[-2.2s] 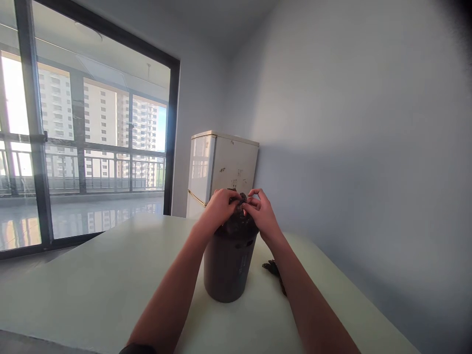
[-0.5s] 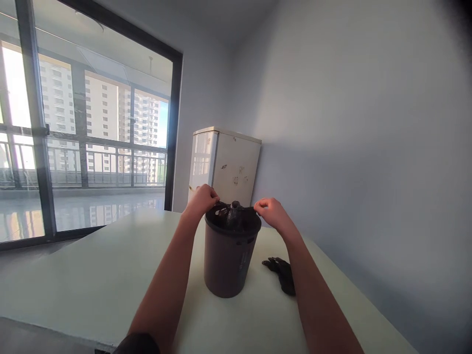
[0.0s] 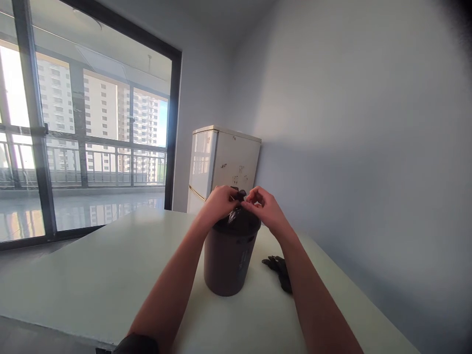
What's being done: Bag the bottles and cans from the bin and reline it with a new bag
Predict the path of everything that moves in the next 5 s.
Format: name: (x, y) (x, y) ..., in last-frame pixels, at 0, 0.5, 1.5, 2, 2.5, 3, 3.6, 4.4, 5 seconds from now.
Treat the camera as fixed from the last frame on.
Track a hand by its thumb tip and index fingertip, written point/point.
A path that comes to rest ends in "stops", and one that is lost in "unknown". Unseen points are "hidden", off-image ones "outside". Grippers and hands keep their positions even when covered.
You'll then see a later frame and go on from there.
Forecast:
filled black trash bag: (236, 213) (242, 214) (326, 225) (319, 249) (314, 247) (304, 251) (286, 257) stops
empty black bin liner: (280, 270) (280, 270) (280, 270) (280, 270) (282, 271) (281, 303) (253, 208) (251, 231) (260, 229)
left hand: (242, 202)/(239, 209) (247, 187)/(246, 178) (271, 233)/(266, 240) (298, 329)/(298, 310) (305, 314)/(298, 291) (320, 305)/(324, 317) (241, 187)/(245, 187) (250, 197)/(253, 203) (271, 211)/(264, 211)
right hand: (241, 203)/(245, 201) (237, 203)/(238, 204) (351, 187)/(349, 195) (323, 218)/(328, 228) (320, 216)/(323, 223) unknown

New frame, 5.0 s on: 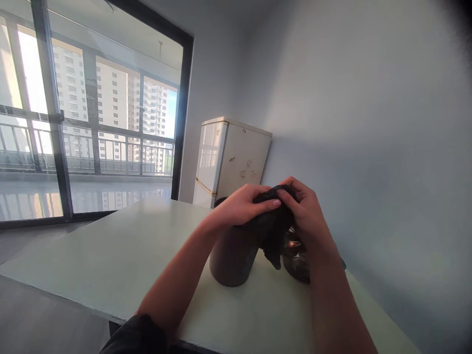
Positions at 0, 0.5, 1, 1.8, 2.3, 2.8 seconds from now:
empty black bin liner: (271, 224) (263, 222) (277, 218) (290, 240) (305, 240) (276, 215)
left hand: (286, 206)/(277, 206) (254, 184)/(249, 188) (239, 176)/(240, 174) (227, 167)/(233, 173) (243, 225)/(259, 195) unknown
right hand: (274, 189)/(279, 197) (283, 194)/(279, 198) (303, 186)/(289, 187) (319, 200)/(312, 197) unknown

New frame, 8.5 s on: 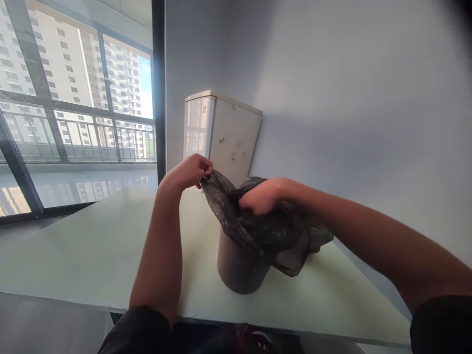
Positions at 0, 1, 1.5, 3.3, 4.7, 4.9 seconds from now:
dark purple waste bin: (242, 260) (250, 247) (248, 246) (254, 247) (251, 241) (254, 239)
empty black bin liner: (265, 229) (254, 244) (250, 242) (252, 240) (252, 232) (254, 232)
left hand: (202, 180)/(205, 178) (220, 249)/(226, 225) (208, 263)/(223, 234) (207, 219)/(221, 201) unknown
right hand: (253, 219)/(252, 223) (263, 256)/(257, 233) (270, 271)/(258, 252) (225, 197)/(229, 196) (263, 276)/(277, 238) (271, 272)/(285, 243)

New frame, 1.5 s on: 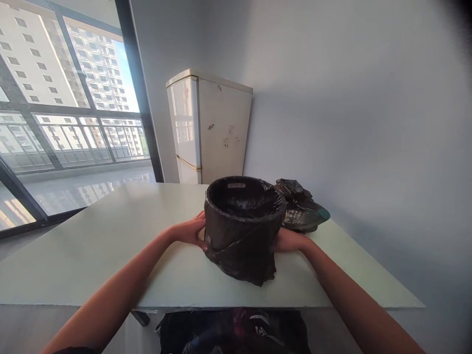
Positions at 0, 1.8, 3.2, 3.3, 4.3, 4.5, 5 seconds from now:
dark purple waste bin: (243, 232) (243, 235) (243, 229) (242, 228) (224, 199) (228, 191) (249, 182)
empty black bin liner: (243, 229) (240, 229) (242, 219) (241, 220) (221, 195) (225, 185) (247, 177)
left hand: (206, 252)/(220, 222) (197, 211)/(212, 190) unknown
right hand: (267, 253)/(255, 236) (215, 186)/(219, 184) (260, 259)/(273, 221) (268, 254)/(281, 226) (232, 192)/(229, 180) (236, 181)/(228, 169) (248, 172)/(238, 165)

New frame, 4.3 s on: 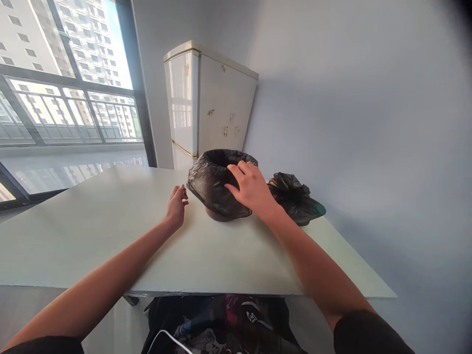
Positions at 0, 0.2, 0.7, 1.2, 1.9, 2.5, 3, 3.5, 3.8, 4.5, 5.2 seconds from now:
dark purple waste bin: (223, 188) (227, 180) (248, 173) (259, 174) (280, 173) stops
filled black trash bag: (297, 201) (297, 201) (297, 201) (297, 201) (302, 205) (340, 207) (280, 199) (233, 207) (267, 212) (258, 216) (223, 228)
empty black bin liner: (220, 183) (224, 174) (247, 168) (257, 170) (280, 171) stops
orange soda can: hidden hidden hidden hidden hidden hidden hidden hidden hidden (215, 215) (208, 238)
right hand: (229, 182)/(226, 169) (234, 172)/(226, 158) (247, 163)/(236, 155) (255, 167)/(246, 156) (293, 193)/(292, 183) (260, 155)/(263, 162) (253, 146)/(256, 149) (230, 200)/(226, 187) (246, 191)/(258, 191) (272, 164)/(265, 160) (230, 234)/(224, 241)

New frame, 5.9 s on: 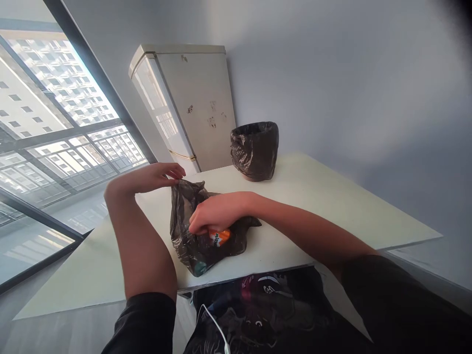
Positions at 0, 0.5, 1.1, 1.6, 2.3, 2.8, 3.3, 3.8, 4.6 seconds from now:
filled black trash bag: (203, 236) (202, 233) (202, 233) (202, 233) (202, 233) (202, 233) (203, 221) (209, 225) (209, 230)
clear plastic bottle with teal cap: hidden hidden hidden hidden hidden (215, 191) (212, 142) (178, 131) (123, 147)
orange soda can: (218, 236) (217, 234) (227, 229) (225, 225) stops
left hand: (182, 183)/(184, 178) (183, 184)/(186, 178) (182, 185)/(187, 178) (184, 186)/(188, 179) (185, 185)/(189, 179) (185, 183)/(188, 178) (180, 174)/(182, 167) (140, 131)/(140, 120) (109, 136)/(95, 123)
right hand: (212, 226)/(213, 231) (221, 248)/(193, 237) (222, 233)/(207, 229) (232, 211)/(228, 210) (218, 215)/(205, 211) (224, 200)/(200, 181) (226, 150)/(227, 114) (209, 158)/(221, 137) (210, 216)/(200, 196)

